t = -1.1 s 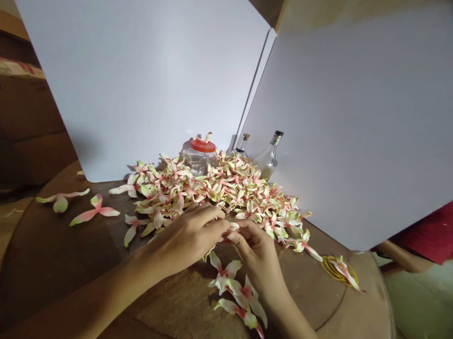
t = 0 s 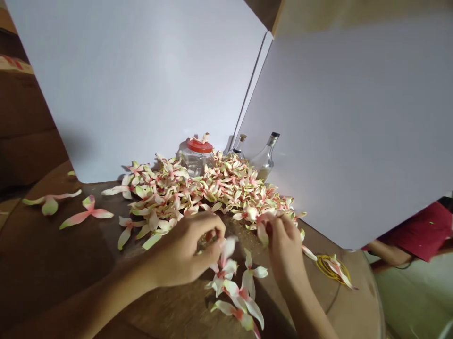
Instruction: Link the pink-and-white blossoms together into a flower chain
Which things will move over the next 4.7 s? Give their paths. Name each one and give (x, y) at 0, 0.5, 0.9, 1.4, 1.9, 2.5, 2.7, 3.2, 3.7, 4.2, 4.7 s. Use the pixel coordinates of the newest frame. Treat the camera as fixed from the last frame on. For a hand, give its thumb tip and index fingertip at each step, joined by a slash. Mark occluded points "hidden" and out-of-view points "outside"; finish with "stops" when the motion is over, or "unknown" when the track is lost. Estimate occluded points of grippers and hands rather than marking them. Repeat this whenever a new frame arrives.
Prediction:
pink-and-white blossom: (262, 226) (216, 250) (217, 246) (217, 244) (216, 248) (233, 221) (235, 218) (227, 252) (230, 254) (229, 250) (227, 245)
left hand: (221, 237)/(216, 249) (224, 235)/(227, 236) (223, 234)/(227, 237) (221, 233)/(227, 241) (215, 236)/(212, 248) (191, 200)/(188, 216) (187, 197)/(185, 210) (212, 221)/(215, 231) (225, 235)/(225, 237) (222, 230)/(221, 239) (220, 228)/(222, 233)
right hand: (267, 212)/(266, 220) (230, 232)/(227, 236) (227, 235)/(227, 237) (226, 239)/(229, 239) (220, 239)/(219, 231) (252, 223)/(249, 220) (251, 224)/(249, 217) (229, 230)/(226, 250) (225, 237)/(223, 251) (222, 240)/(222, 255) (225, 236)/(222, 253)

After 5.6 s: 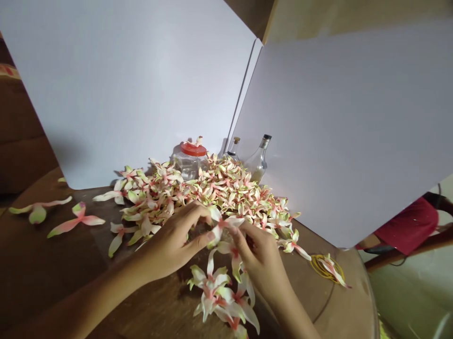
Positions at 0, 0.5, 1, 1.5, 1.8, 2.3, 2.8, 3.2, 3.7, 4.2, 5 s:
pink-and-white blossom: (226, 231) (247, 228) (209, 248) (208, 247) (206, 249) (206, 248) (210, 250) (237, 237) (225, 229) (209, 249) (220, 239)
left hand: (211, 232)/(211, 229) (216, 248)/(220, 249) (217, 239)/(219, 240) (214, 238)/(218, 239) (212, 237)/(215, 240) (213, 237)/(215, 241) (203, 242)/(202, 255) (164, 197)/(157, 212) (214, 234)/(225, 234) (216, 238)/(217, 238) (212, 235)/(215, 239)
right hand: (231, 228)/(236, 248) (256, 216)/(248, 214) (220, 234)/(216, 235) (218, 238)/(215, 237) (216, 240)/(215, 240) (216, 239)/(215, 240) (211, 250)/(206, 236) (246, 229)/(250, 218) (226, 232)/(223, 228) (219, 243)/(211, 240) (218, 242)/(213, 234)

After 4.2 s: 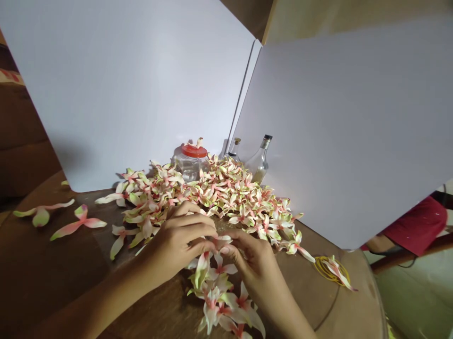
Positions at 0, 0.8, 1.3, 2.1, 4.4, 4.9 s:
pink-and-white blossom: (210, 251) (221, 241) (219, 251) (247, 220) hidden hidden
left hand: (217, 239)/(218, 240) (213, 237)/(216, 241) (213, 242)/(210, 256) (209, 233)/(215, 237) (197, 219)/(206, 221) (195, 219)/(205, 216)
right hand: (220, 245)/(212, 241) (220, 244)/(214, 235) (223, 253)/(224, 258) (261, 218)/(258, 217) unknown

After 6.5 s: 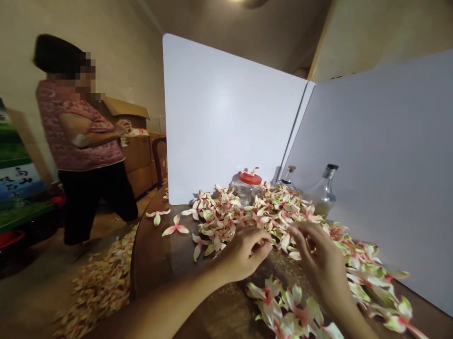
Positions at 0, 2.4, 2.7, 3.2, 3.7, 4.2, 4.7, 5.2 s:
pink-and-white blossom: hidden (273, 273) (273, 268) (276, 270) (281, 266) (279, 266) (285, 244) (326, 260)
left hand: (272, 246)/(273, 248) (286, 258)/(279, 256) (279, 254)/(276, 256) (276, 256)/(279, 264) (278, 259)/(281, 268) (271, 259)/(276, 268) (254, 228)/(255, 239) (240, 212)/(240, 218)

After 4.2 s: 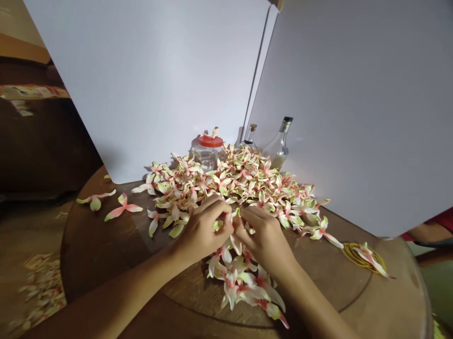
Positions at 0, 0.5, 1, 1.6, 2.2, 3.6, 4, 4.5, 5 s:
pink-and-white blossom: (232, 220) (239, 199) (274, 204) (236, 220) (236, 222) (237, 228) (235, 228) (238, 227) (235, 221)
left hand: (224, 216)/(228, 224) (206, 190)/(208, 201) (190, 176)/(192, 183) (231, 208)/(236, 212) (234, 210)/(233, 206) (241, 219)/(240, 219) (243, 221)/(241, 219) (235, 220)/(240, 224) (219, 215)/(223, 226)
right hand: (236, 221)/(245, 236) (263, 202)/(264, 221) (281, 199)/(275, 209) (237, 234)/(230, 213) (242, 238)/(226, 215) (242, 221)/(244, 213) (243, 220)/(245, 213) (238, 222)/(243, 212) (240, 223)/(239, 212)

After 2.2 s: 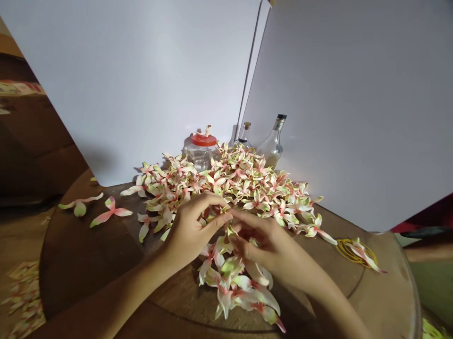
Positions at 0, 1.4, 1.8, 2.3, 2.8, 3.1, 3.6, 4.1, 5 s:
pink-and-white blossom: (229, 224) (230, 231) (229, 232) (232, 229) (228, 224) (255, 206) (230, 229) (233, 233) hidden
pink-and-white blossom: hidden hidden hidden hidden hidden hidden hidden (169, 191) (224, 298)
left hand: (227, 212)/(227, 208) (235, 221)/(234, 222) (237, 224)/(234, 221) (229, 223)/(234, 226) (212, 218)/(216, 229) (180, 187)/(186, 195) (233, 216)/(228, 220) (173, 180)/(171, 189) (230, 218)/(226, 215)
right hand: (236, 241)/(220, 217) (235, 224)/(238, 216) (237, 223)/(239, 215) (231, 225)/(237, 214) (234, 225)/(233, 213) (263, 200)/(267, 194) (233, 218)/(234, 210) (234, 217)/(236, 214) (233, 219)/(234, 222)

